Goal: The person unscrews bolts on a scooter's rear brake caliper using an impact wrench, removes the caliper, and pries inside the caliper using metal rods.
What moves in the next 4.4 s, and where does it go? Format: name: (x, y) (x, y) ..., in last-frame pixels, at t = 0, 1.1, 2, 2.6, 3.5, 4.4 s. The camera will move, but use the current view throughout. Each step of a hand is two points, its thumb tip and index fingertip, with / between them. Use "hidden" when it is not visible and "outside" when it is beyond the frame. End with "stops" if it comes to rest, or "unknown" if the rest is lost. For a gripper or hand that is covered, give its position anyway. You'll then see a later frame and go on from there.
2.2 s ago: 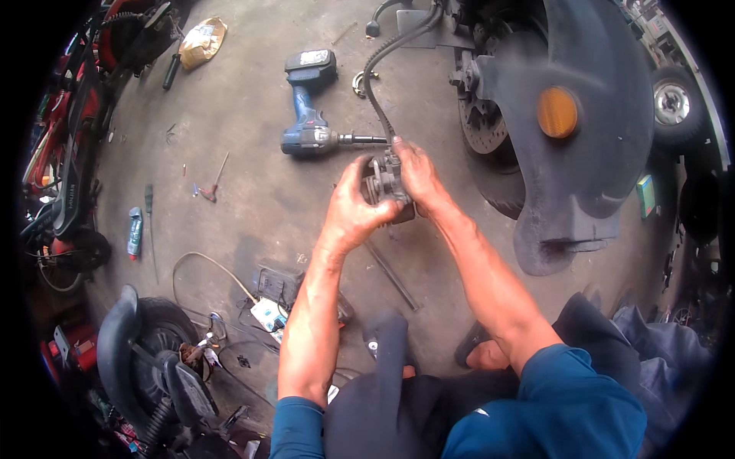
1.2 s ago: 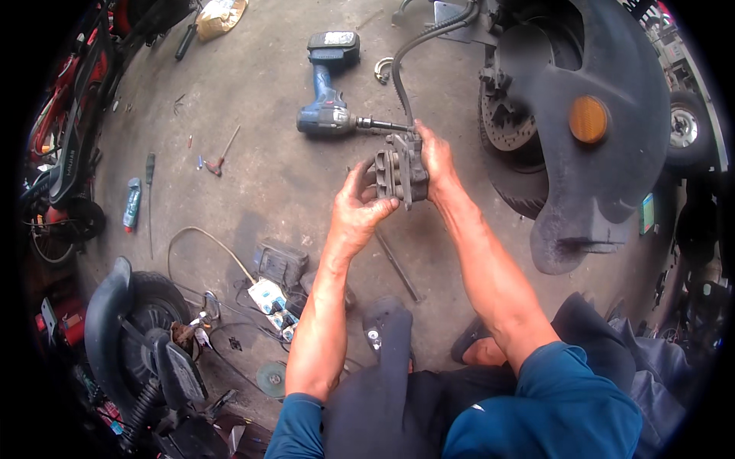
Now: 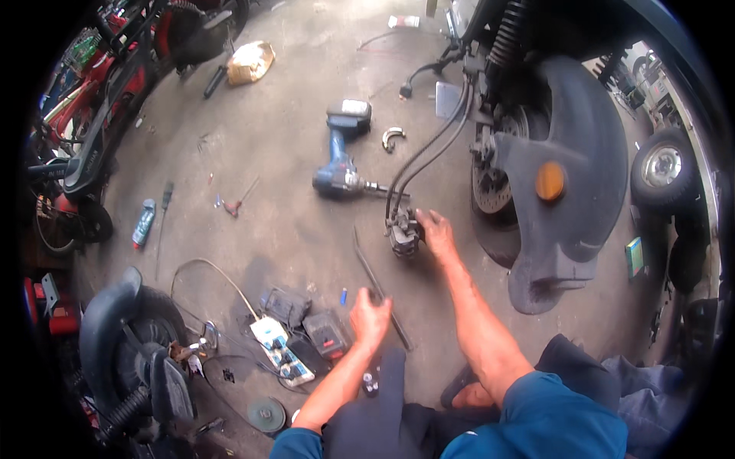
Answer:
gray metal brake caliper: (404, 233) (383, 224) (402, 204) stops
bent-tip steel pry bar: (374, 281) (374, 281) (346, 286) (363, 281) (372, 280) (373, 273)
left hand: (390, 298)/(371, 292) (364, 230)/(391, 224) (355, 329)/(351, 317) (359, 340)/(350, 324) (371, 338)/(365, 326) (382, 322)/(369, 305)
right hand: (420, 211)/(416, 215) (393, 175)/(362, 195) (405, 172)/(404, 178) (406, 170)/(411, 170) (404, 170)/(413, 172) (408, 176)/(412, 175)

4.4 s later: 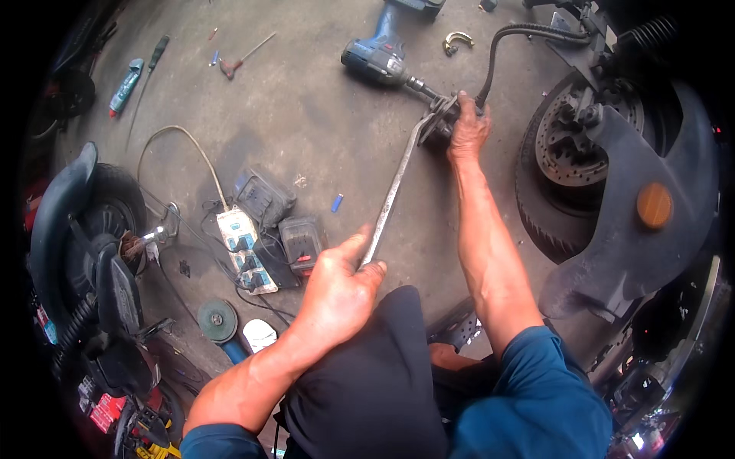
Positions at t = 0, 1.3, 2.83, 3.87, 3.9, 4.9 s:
gray metal brake caliper: (442, 120) (443, 116) (441, 107) (444, 117) (444, 117) (440, 141)
bent-tip steel pry bar: (393, 193) (402, 142) (402, 122) (371, 179) (370, 180) (384, 187)
left hand: (387, 263)/(373, 232) (397, 281)/(380, 228) (376, 269)/(370, 216) (331, 270)/(328, 244) (330, 272)/(327, 247) (366, 274)/(359, 240)
right hand: (465, 90)/(466, 92) (470, 100)/(476, 115) (474, 105)/(465, 110) (470, 96)/(467, 99) (470, 95)/(467, 98) (458, 104)/(450, 109)

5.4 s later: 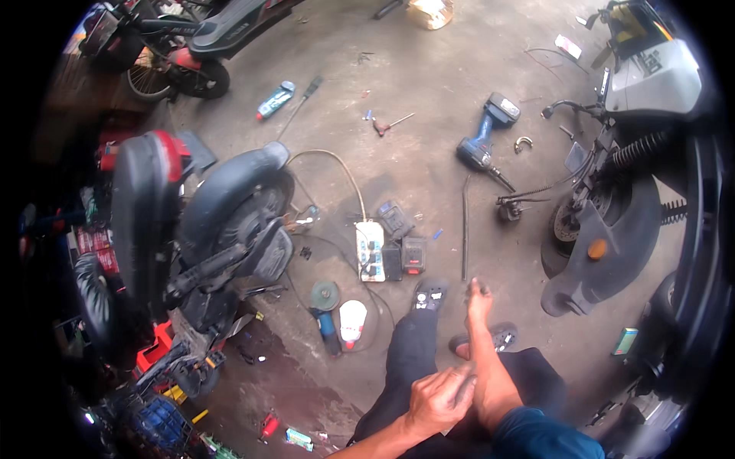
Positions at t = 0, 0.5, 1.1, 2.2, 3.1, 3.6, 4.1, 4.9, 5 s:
left hand: (471, 381)/(469, 368) (422, 424)/(416, 412) (374, 450)/(374, 425) (646, 423)/(649, 399) unknown
right hand: (479, 276)/(481, 278) (479, 333)/(479, 330) (528, 430)/(534, 408) (601, 433)/(595, 430) unknown

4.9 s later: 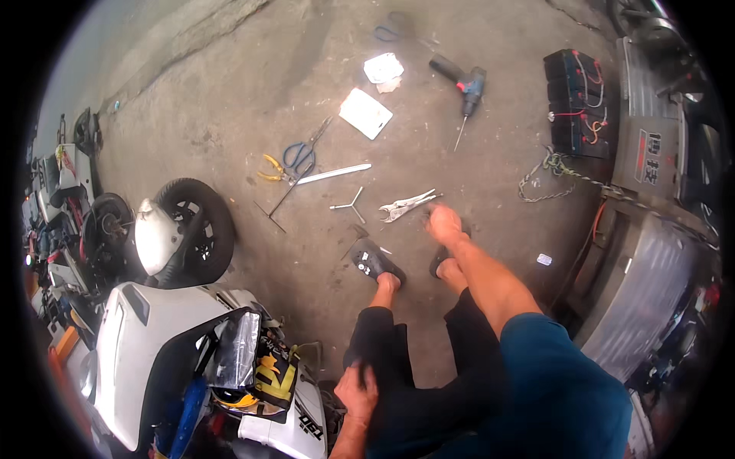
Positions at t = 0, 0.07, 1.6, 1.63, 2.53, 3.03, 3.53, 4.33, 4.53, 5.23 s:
flat silver tire lever: (331, 174) (331, 174) (402, 419) (403, 422) (396, 440) outside outside outside outside (304, 377)
left hand: (370, 367)/(362, 360) (369, 371)/(362, 364) outside outside outside outside outside outside outside (313, 411)/(311, 407)
right hand: (423, 221)/(427, 212) (410, 207)/(412, 197) outside outside outside outside outside outside outside (328, 385)/(330, 378)

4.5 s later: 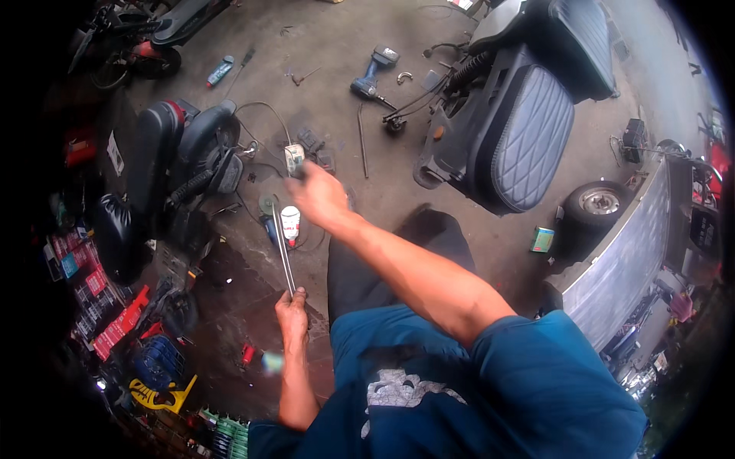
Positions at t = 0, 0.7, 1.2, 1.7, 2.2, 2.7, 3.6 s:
flat silver tire lever: (284, 250) (376, 111) (384, 107) (392, 99) (390, 97) (375, 134) (380, 135)
left hand: (297, 284)/(302, 293) (362, 139)/(359, 135) (382, 133)/(379, 126) (393, 128)/(387, 121) (391, 129)/(387, 122) (363, 161)/(360, 146) (368, 159)/(369, 147)
right hand: (285, 182)/(297, 174) (414, 132)/(429, 126) (400, 123)/(406, 125) (399, 114)/(406, 118) (400, 107)/(392, 107) (408, 100)/(404, 101) (408, 100)/(407, 103)

